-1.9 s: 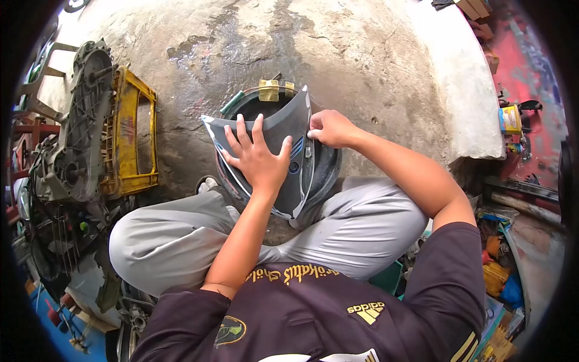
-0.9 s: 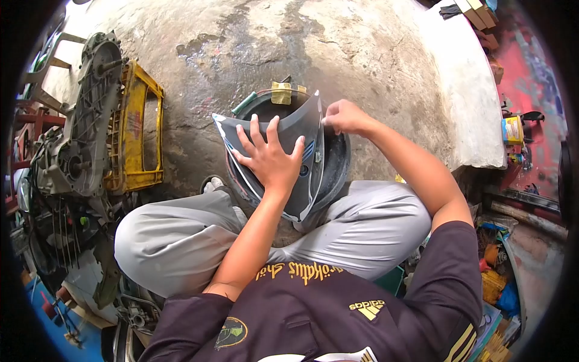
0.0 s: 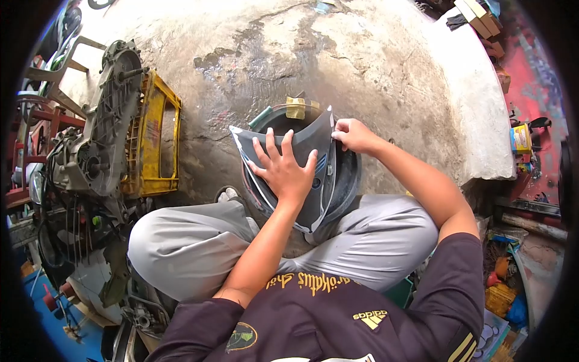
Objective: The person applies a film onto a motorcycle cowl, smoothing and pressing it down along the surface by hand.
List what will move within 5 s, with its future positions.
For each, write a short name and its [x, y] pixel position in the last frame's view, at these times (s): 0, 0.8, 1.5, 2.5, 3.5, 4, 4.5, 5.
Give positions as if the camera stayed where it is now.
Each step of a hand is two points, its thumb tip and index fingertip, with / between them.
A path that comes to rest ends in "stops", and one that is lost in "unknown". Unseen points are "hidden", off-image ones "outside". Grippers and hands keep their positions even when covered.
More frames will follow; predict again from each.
right hand: [332, 136]/[337, 139] [332, 143]/[339, 145] [335, 136]/[338, 143] [333, 130]/[336, 136] [333, 126]/[336, 132] [330, 131]/[335, 136] [329, 145]/[334, 146] [330, 151]/[334, 148]

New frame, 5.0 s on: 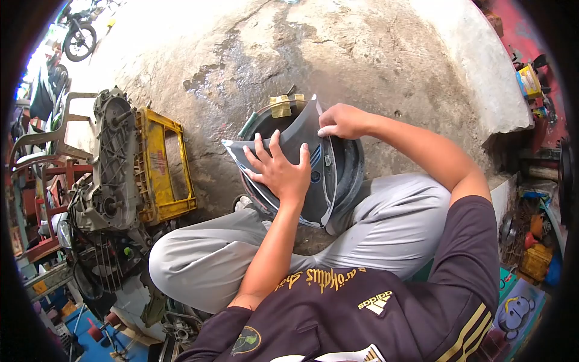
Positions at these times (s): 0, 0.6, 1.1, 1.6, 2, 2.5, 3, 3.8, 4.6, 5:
right hand: [322, 141]/[327, 136] [321, 139]/[325, 135] [322, 145]/[327, 140] [321, 139]/[327, 133] [320, 132]/[325, 126] [320, 133]/[323, 128] [314, 146]/[321, 141] [315, 141]/[320, 135] [313, 141]/[319, 136] [308, 141]/[315, 136]

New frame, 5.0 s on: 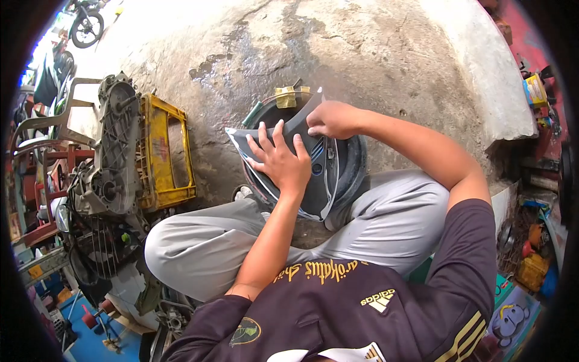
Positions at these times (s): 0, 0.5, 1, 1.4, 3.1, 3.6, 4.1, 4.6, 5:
right hand: [311, 133]/[319, 128] [315, 119]/[319, 115] [322, 112]/[325, 108] [321, 112]/[325, 109] [310, 111]/[316, 109] [315, 102]/[321, 102] [310, 107]/[316, 106] [304, 114]/[310, 111] [306, 109]/[312, 107]

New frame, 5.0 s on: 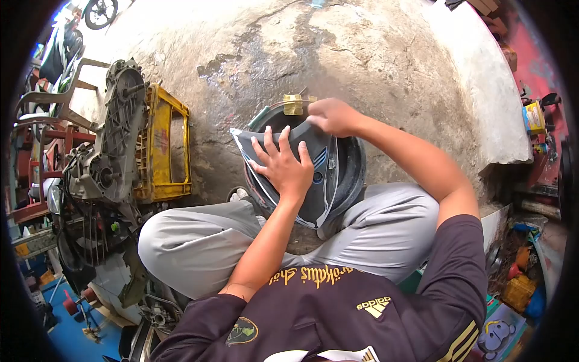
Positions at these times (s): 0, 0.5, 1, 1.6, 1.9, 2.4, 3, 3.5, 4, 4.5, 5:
right hand: [312, 118]/[318, 117] [311, 123]/[315, 121] [314, 120]/[319, 119] [317, 111]/[321, 112] [311, 122]/[315, 121] [322, 112]/[325, 111] [312, 121]/[316, 119] [315, 118]/[320, 117] [320, 110]/[326, 111] [320, 108]/[324, 109] [311, 118]/[317, 116]

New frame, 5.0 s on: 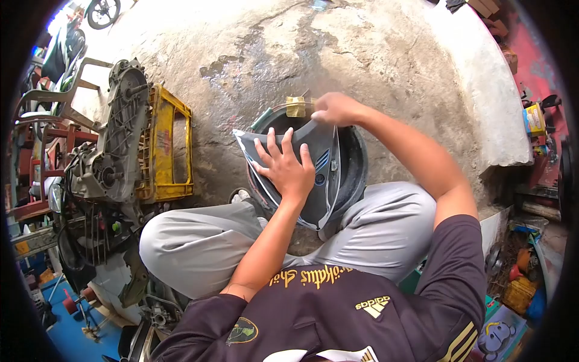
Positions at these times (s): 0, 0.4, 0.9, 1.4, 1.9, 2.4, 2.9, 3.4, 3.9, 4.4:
right hand: [314, 120]/[320, 118] [325, 115]/[332, 116] [329, 120]/[334, 118] [331, 117]/[334, 117] [328, 122]/[332, 122] [322, 130]/[325, 127] [327, 124]/[330, 121] [329, 125]/[333, 122] [328, 129]/[331, 127] [330, 123]/[333, 121]

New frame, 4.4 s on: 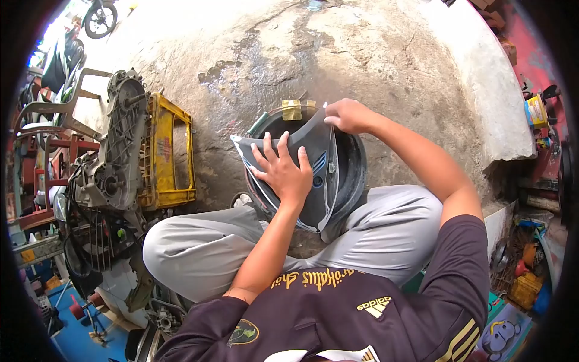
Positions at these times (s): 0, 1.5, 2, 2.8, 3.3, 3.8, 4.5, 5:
right hand: [326, 125]/[330, 123] [328, 127]/[331, 125] [329, 125]/[332, 123] [325, 135]/[327, 132] [321, 136]/[325, 133] [321, 130]/[326, 126] [319, 136]/[324, 133] [320, 136]/[324, 133]

